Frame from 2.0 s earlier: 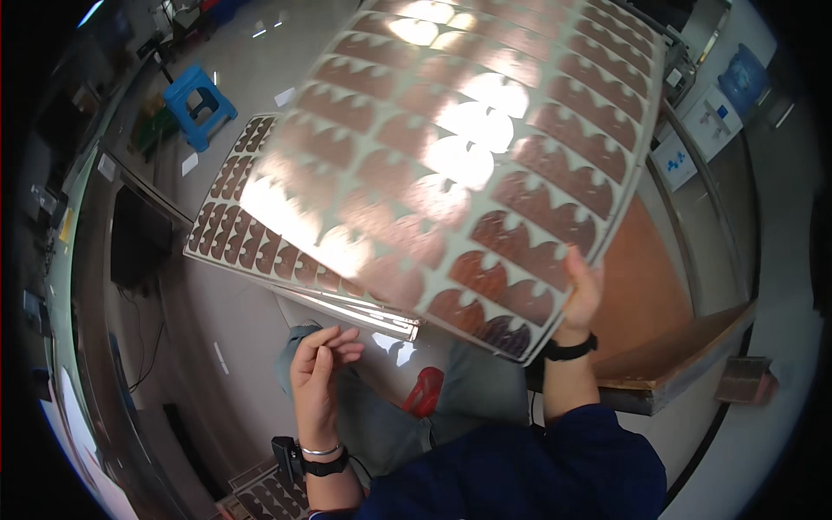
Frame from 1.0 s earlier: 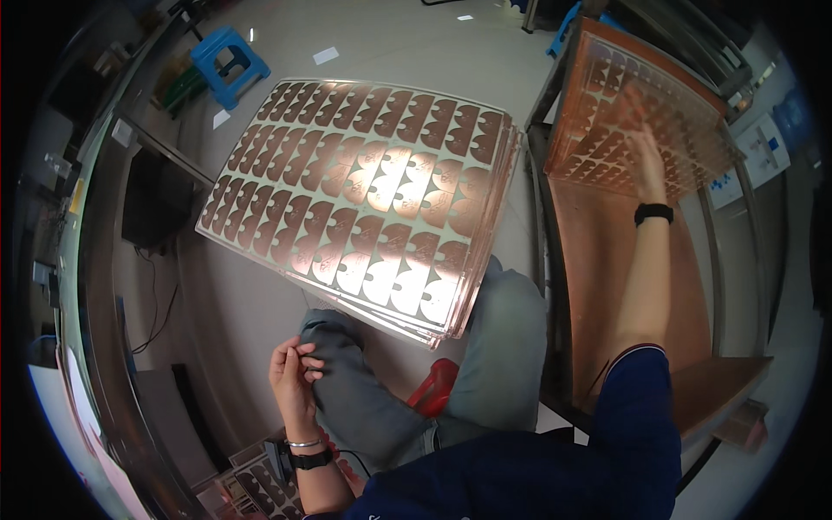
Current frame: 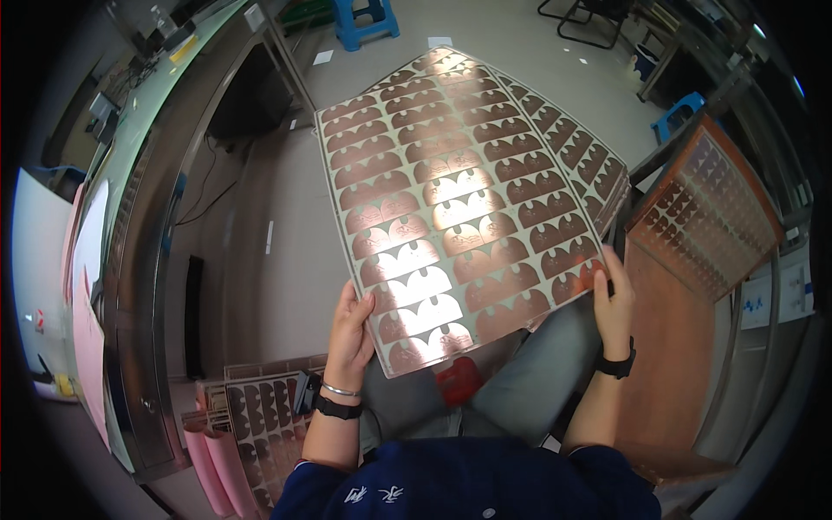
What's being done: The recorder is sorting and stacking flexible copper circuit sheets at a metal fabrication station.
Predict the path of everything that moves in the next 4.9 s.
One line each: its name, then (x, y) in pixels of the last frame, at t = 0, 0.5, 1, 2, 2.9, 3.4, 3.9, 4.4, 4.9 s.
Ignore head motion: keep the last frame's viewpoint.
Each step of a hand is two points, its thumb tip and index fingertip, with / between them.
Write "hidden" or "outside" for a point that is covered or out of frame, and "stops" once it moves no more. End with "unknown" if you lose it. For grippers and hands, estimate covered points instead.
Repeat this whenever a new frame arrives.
patterned copper circuit sheet: (455, 201) (419, 223) (329, 355) (323, 432) (295, 424) stops
patterned copper circuit sheet: (566, 143) (566, 143) (566, 143) (566, 143) (457, 203) (471, 213) (468, 219) (470, 237) (388, 293)
left hand: (371, 293)/(371, 271) (343, 340)/(342, 313) (333, 439)/(339, 423) (320, 497)/(323, 483) (350, 347)/(352, 327) (471, 377)/(482, 360) (457, 365)/(471, 350) (401, 277)/(398, 248) (332, 376)/(340, 360)
right hand: (601, 274)/(605, 251) (576, 260)/(596, 231) (295, 355)/(294, 369) (311, 401)/(295, 404) (500, 329)/(495, 307) (625, 307)/(630, 292) (622, 307)/(620, 290) (622, 300)/(629, 275) (529, 268)/(528, 255)

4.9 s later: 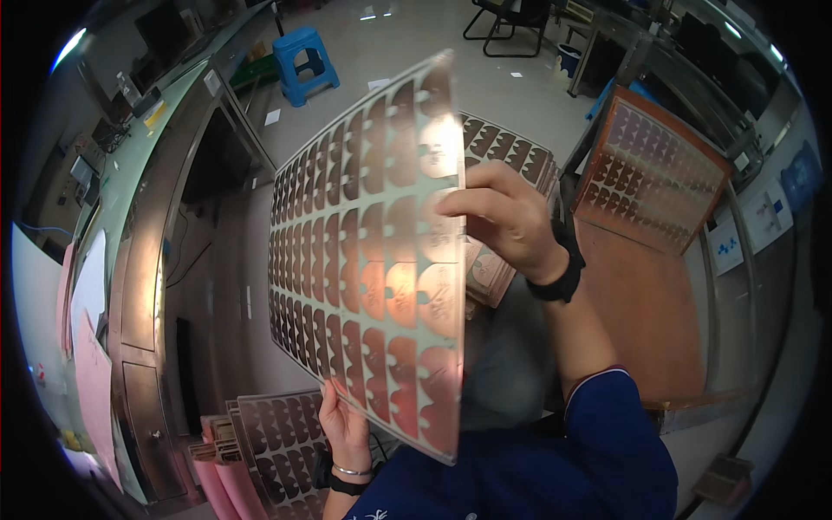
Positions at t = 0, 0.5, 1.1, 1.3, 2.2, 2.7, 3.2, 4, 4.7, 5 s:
patterned copper circuit sheet: (358, 253) (270, 463) (318, 480) (332, 447) (277, 421) stops
bunch of copper circuit sheets: (507, 149) (507, 149) (507, 149) (507, 149) (398, 234) (381, 224) (378, 201) (398, 183) stops
left hand: (327, 380)/(331, 364) (337, 460)/(338, 451) (367, 512)/(371, 498) (364, 513)/(368, 499) (334, 335)/(334, 322) (323, 334)/(321, 316) (343, 294)/(339, 278) (388, 268)/(386, 251) (358, 262)/(360, 246) (364, 264)/(367, 251)
right hand: (452, 220)/(443, 205) (289, 370)/(278, 372) (298, 444)/(284, 450) (312, 353)/(284, 352) (467, 294)/(459, 277) (556, 248)/(555, 232) (499, 265)/(499, 246) (514, 271)/(515, 252) (507, 300)/(507, 278) (497, 288)/(499, 266)

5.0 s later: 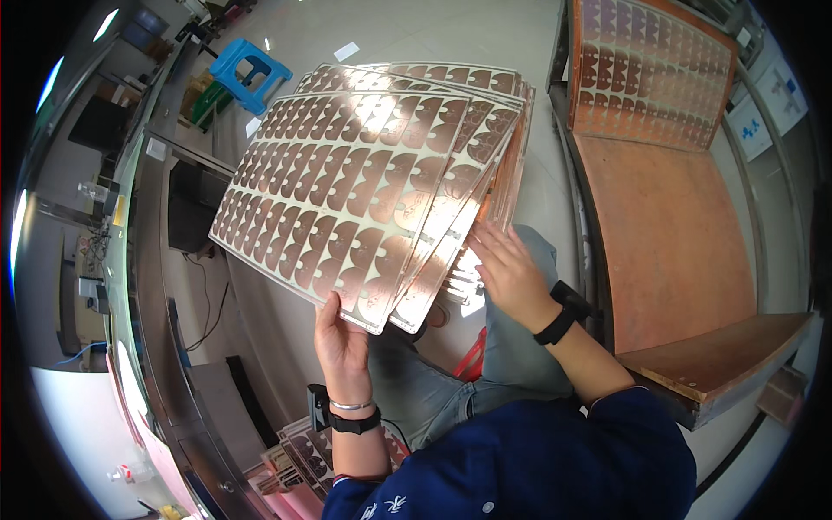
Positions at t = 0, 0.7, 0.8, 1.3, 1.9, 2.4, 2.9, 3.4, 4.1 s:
bunch of copper circuit sheets: (351, 182) (357, 187) (354, 190) (344, 189) (330, 258) (299, 283) (264, 378) (291, 442) (376, 442)
left hand: (329, 293)/(331, 274) (330, 297)/(336, 280) (329, 296)/(338, 281) (316, 284)/(335, 277) (326, 342)/(336, 322) (279, 295)/(290, 277) (319, 347)/(325, 327) (385, 394)/(389, 379) (452, 446)/(451, 437)
right hand: (481, 268)/(476, 243) (448, 332)/(438, 311) (445, 322)/(433, 302) (430, 293)/(420, 296) (498, 298)/(494, 286) (515, 291)/(507, 281) (561, 266)/(549, 235) (322, 434)/(324, 404) (370, 498)/(377, 487)

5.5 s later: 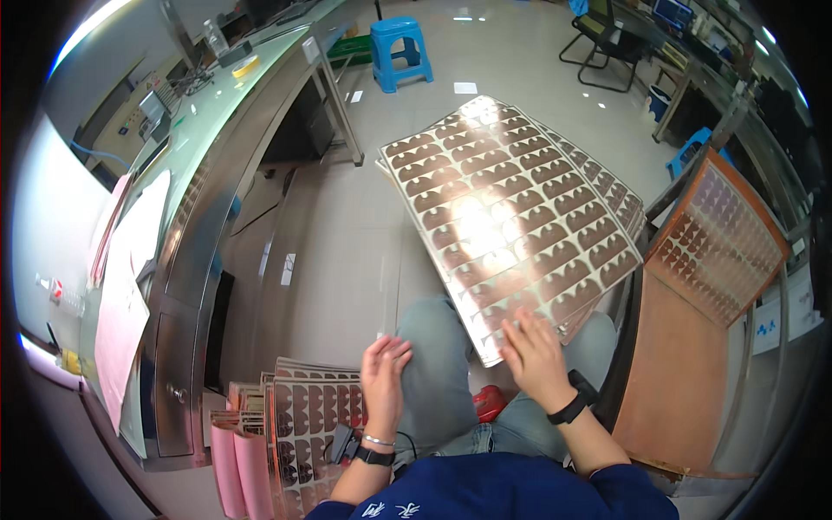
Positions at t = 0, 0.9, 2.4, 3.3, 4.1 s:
bunch of copper circuit sheets: (510, 214) (472, 206) (497, 204) (503, 238) (504, 266)
left hand: (388, 354)/(387, 337) (442, 300)/(441, 282) (471, 282)/(468, 263) (517, 355)/(515, 336) (502, 393)/(513, 394)
right hand: (510, 350)/(513, 323) (555, 338)/(564, 312) (523, 364)/(532, 336) (610, 317)/(604, 310) (615, 334)/(614, 332)

